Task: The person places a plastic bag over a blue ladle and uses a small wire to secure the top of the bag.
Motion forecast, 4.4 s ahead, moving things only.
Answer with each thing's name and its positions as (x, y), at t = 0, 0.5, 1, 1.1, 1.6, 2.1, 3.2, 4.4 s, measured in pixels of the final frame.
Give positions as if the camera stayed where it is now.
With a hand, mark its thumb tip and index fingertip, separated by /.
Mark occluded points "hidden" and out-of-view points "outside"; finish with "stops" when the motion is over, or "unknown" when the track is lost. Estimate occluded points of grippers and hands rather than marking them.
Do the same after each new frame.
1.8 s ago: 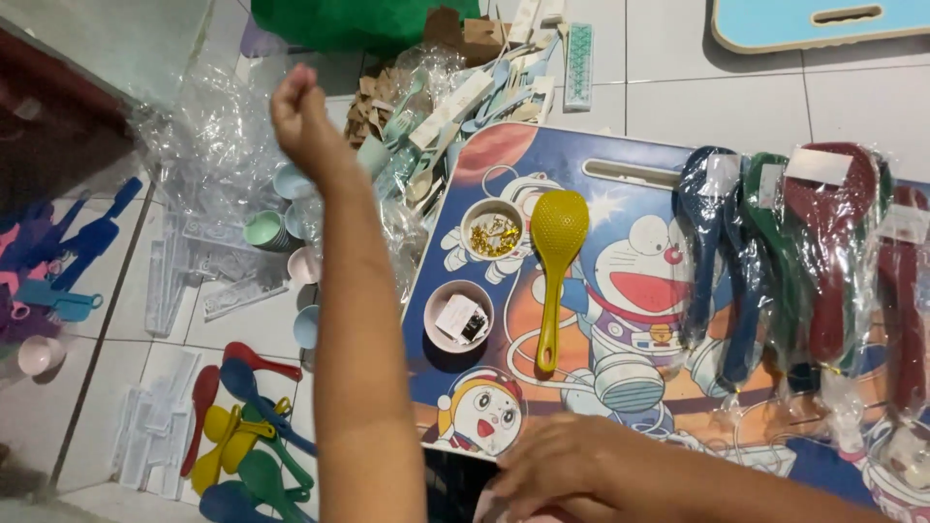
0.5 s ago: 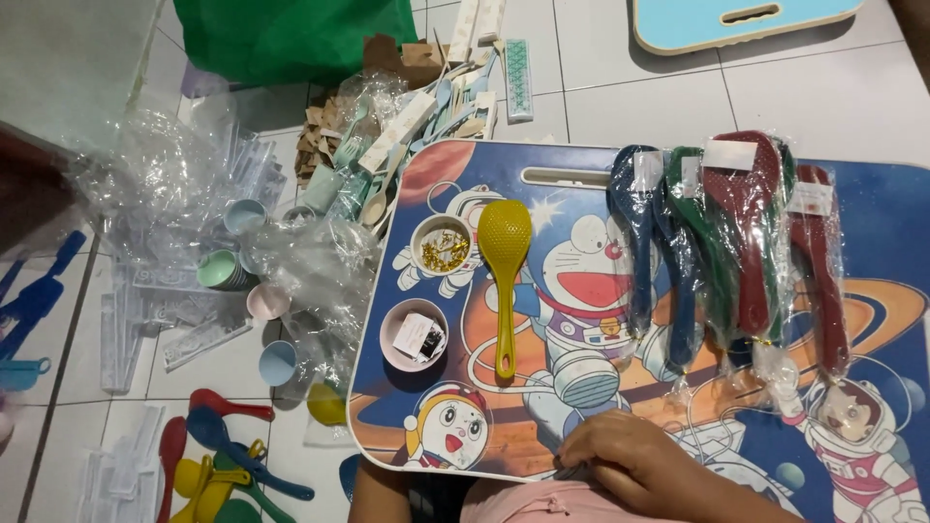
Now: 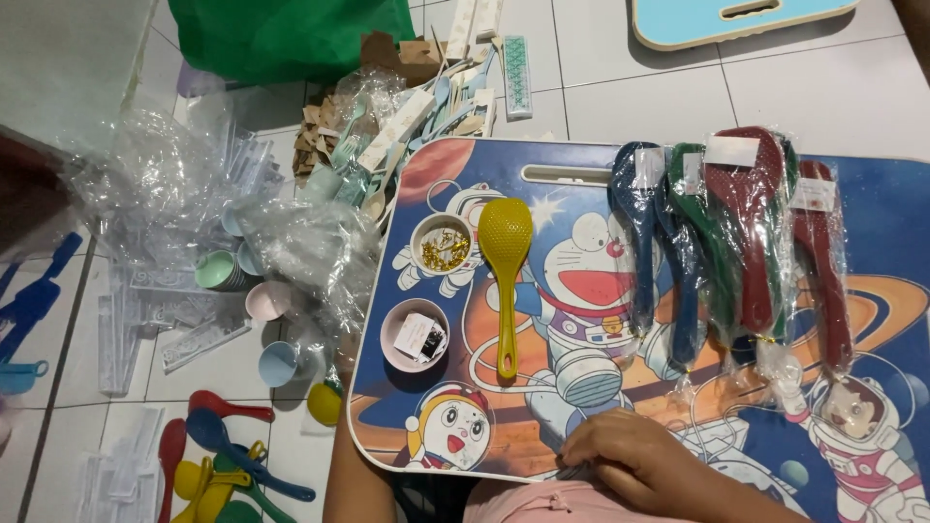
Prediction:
clear plastic sleeve bag: hidden hidden hidden hidden (306, 327) (127, 377) (535, 257) (582, 339)
crumpled bundle of clear plastic bags: (312, 261) (298, 241) (305, 243) (300, 239) (312, 249) (309, 242) stops
wrapped blue ladle with label: (642, 222) (642, 222) (642, 222) (642, 222) (644, 230) (663, 246) stops
wrapped blue ladle: (686, 279) (686, 279) (686, 279) (686, 279) (678, 255) (707, 304) stops
wrapped green ladle with white label: (699, 227) (699, 227) (699, 227) (699, 227) (705, 236) (731, 265) stops
wrapped red ladle with label: (750, 215) (750, 215) (750, 215) (750, 215) (750, 215) (750, 215) (815, 256) (775, 240)
wrapped green ladle with black label: (788, 200) (788, 200) (788, 200) (788, 200) (788, 200) (788, 200) (864, 296) (829, 268)
wrapped dark red ladle with label: (821, 256) (821, 256) (821, 256) (821, 256) (821, 256) (821, 256) (910, 348) (898, 257)
left hand: (351, 307)/(312, 311) (305, 288)/(284, 296) (296, 292)/(277, 287) (296, 293)/(298, 286) (304, 346)/(305, 347) (65, 418)/(93, 392) (495, 329)/(514, 324) (577, 409)/(573, 368)
right hand: (595, 469)/(573, 464) (595, 474)/(573, 469) (591, 476)/(573, 473) (594, 477)/(573, 476) (617, 352)/(606, 293) (602, 379)/(584, 335) (873, 266)/(890, 250) (614, 371)/(602, 345)

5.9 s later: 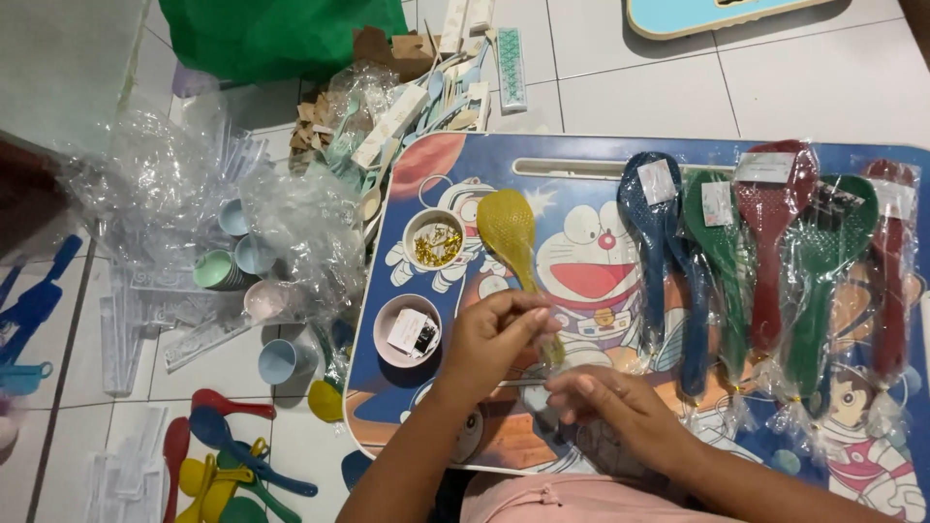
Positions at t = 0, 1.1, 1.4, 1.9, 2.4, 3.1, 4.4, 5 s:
yellow rice ladle: (522, 266) (690, 246) (700, 232) (691, 228) (668, 250) (629, 265) (562, 293) (581, 274)
clear plastic sleeve bag: (535, 312) (489, 223) (491, 218) (489, 222) (487, 226) (489, 228) (526, 136) (570, 190)
left hand: (540, 316)/(548, 302) (482, 210)/(465, 197) (476, 209)/(460, 200) (479, 214)/(466, 204) (479, 216)/(463, 206) (487, 219)/(471, 207) (541, 221)/(569, 201) (574, 274)/(597, 258)
right hand: (585, 383)/(553, 388) (826, 319)/(832, 304) (863, 290)/(868, 278) (849, 298)/(860, 284) (826, 311)/(832, 297) (773, 330)/(778, 305) (591, 435)/(573, 371) (595, 410)/(598, 338)

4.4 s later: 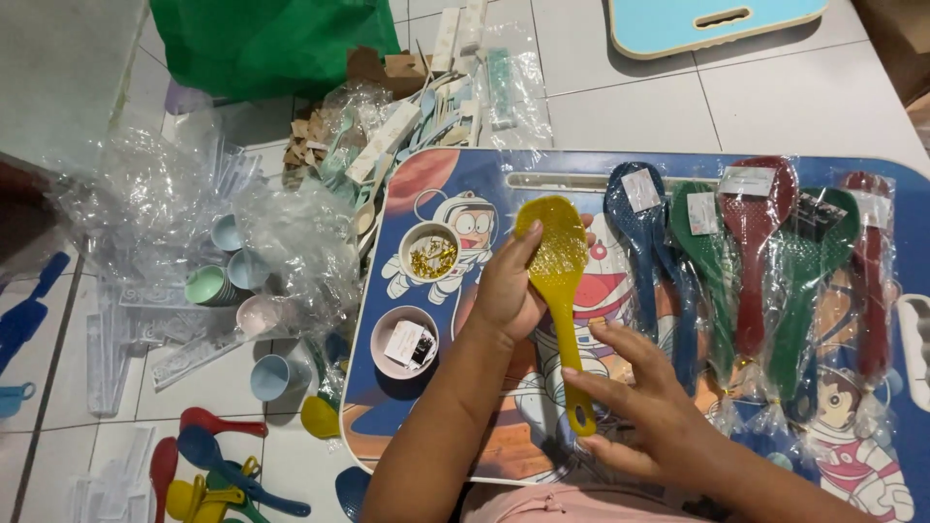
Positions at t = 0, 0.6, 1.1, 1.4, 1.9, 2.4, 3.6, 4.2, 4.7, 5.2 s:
yellow rice ladle: (559, 298) (574, 284) (599, 286) (605, 276) (578, 276) (581, 275) (574, 243) (569, 234) (572, 242) (572, 242)
clear plastic sleeve bag: (520, 145) (564, 198) (604, 222) (611, 231) (578, 279) (579, 281) (578, 272) (570, 265) (576, 269) (576, 269)
left hand: (535, 228)/(563, 209) (569, 280)/(591, 265) (591, 301)/(609, 305) (592, 311)/(613, 309) (563, 277)/(571, 254) (573, 288)/(570, 258) (578, 290)/(553, 246) (574, 305)/(547, 256) (420, 255)/(418, 247) (431, 257)/(423, 256)
right hand: (588, 440)/(570, 376) (592, 415)/(593, 343) (586, 413)/(599, 335) (594, 406)/(598, 331) (599, 399)/(596, 358) (596, 397)/(593, 367) (609, 400)/(599, 380) (603, 406)/(589, 380) (594, 413)/(578, 393) (592, 413)/(577, 395)

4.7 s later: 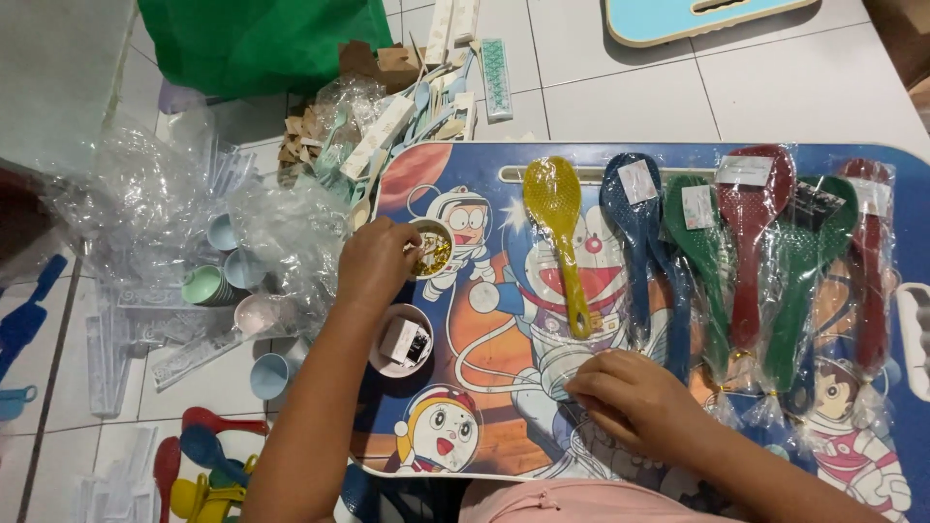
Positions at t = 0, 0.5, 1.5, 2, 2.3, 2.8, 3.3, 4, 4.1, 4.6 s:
yellow rice ladle: (564, 237) (564, 237) (565, 235) (595, 224) (678, 315) (652, 359) (607, 386) (599, 399) stops
clear plastic sleeve bag: (568, 264) (568, 264) (569, 256) (631, 236) (722, 336) (675, 338) (620, 364) (611, 375) stops
left hand: (414, 254)/(411, 246) (425, 256)/(417, 254) (549, 314)/(581, 297) (602, 240)/(609, 224) (715, 349)/(709, 323) (658, 331)/(650, 263) (605, 309)/(608, 285) (606, 315)/(600, 299) (602, 315)/(597, 303) (586, 309)/(588, 300)
right hand: (589, 409)/(573, 389) (587, 409)/(572, 391) (605, 404)/(587, 379) (625, 372)/(628, 319) (634, 358)/(668, 292) (650, 377)/(635, 346) (667, 321)/(651, 289) (642, 314)/(637, 313) (644, 315)/(640, 315) (652, 310)/(648, 310)

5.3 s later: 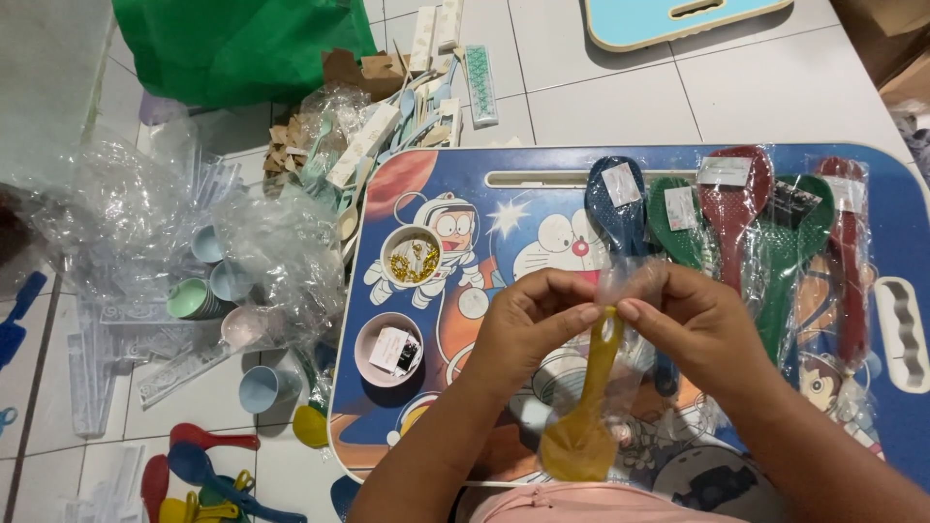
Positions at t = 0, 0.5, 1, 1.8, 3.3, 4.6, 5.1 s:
yellow rice ladle: (591, 402) (582, 403) (593, 402) (592, 404) (566, 405) hidden (456, 408)
clear plastic sleeve bag: (600, 378) (591, 378) (595, 377) (596, 381) (576, 387) hidden (460, 389)
left hand: (591, 320)/(594, 295) (577, 308)/(579, 298) (584, 307)/(583, 298) (600, 307)/(593, 300) (609, 316)/(613, 315) (586, 417)/(584, 408) (464, 316)/(468, 307)
right hand: (627, 316)/(625, 313) (633, 314)/(628, 304) (624, 301)/(618, 292) (610, 304)/(616, 294) (634, 326)/(620, 312) (611, 407)/(608, 400) (559, 377)/(538, 350)

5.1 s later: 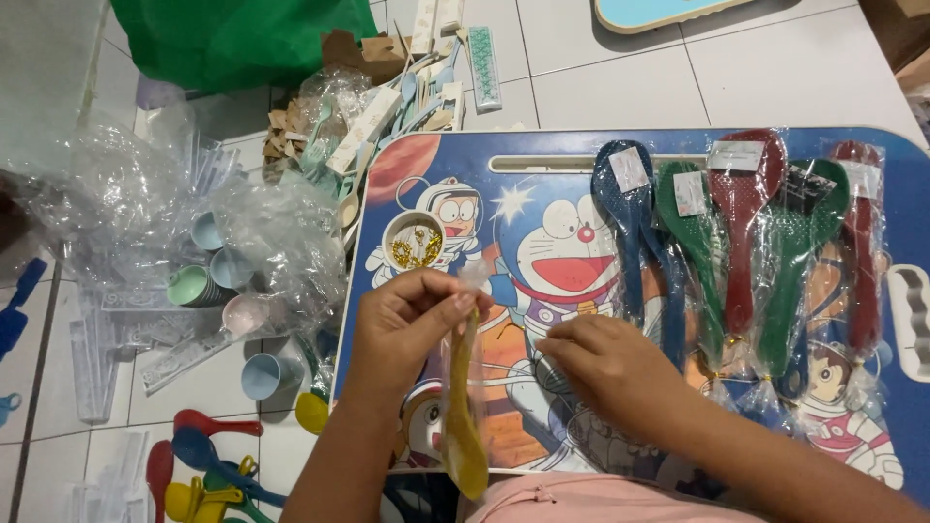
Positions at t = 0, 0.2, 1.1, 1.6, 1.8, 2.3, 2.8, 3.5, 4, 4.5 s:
yellow rice ladle: (459, 400) (483, 381) (518, 386) (528, 383) (556, 388) (557, 392) (544, 397) (558, 395) (555, 396) (541, 414)
clear plastic sleeve bag: (464, 381) (482, 360) (519, 372) (531, 371) (564, 374) (566, 377) (558, 382) (569, 380) (567, 381) (565, 397)
left hand: (467, 307)/(471, 298) (464, 280)/(469, 274) (504, 264)/(512, 259) (536, 272)/(544, 264) (585, 290)/(591, 279) (589, 302)/(598, 289) (584, 288)/(583, 286) (591, 307)/(594, 294) (592, 314)/(593, 300) (608, 330)/(614, 306)
right hand: (563, 368)/(541, 341) (533, 369)/(505, 332) (549, 384)/(526, 360) (598, 336)/(578, 319) (634, 316)/(629, 287) (641, 298)/(640, 261) (610, 314)/(610, 288) (631, 313)/(620, 309) (622, 318)/(617, 316) (624, 317)/(624, 313)

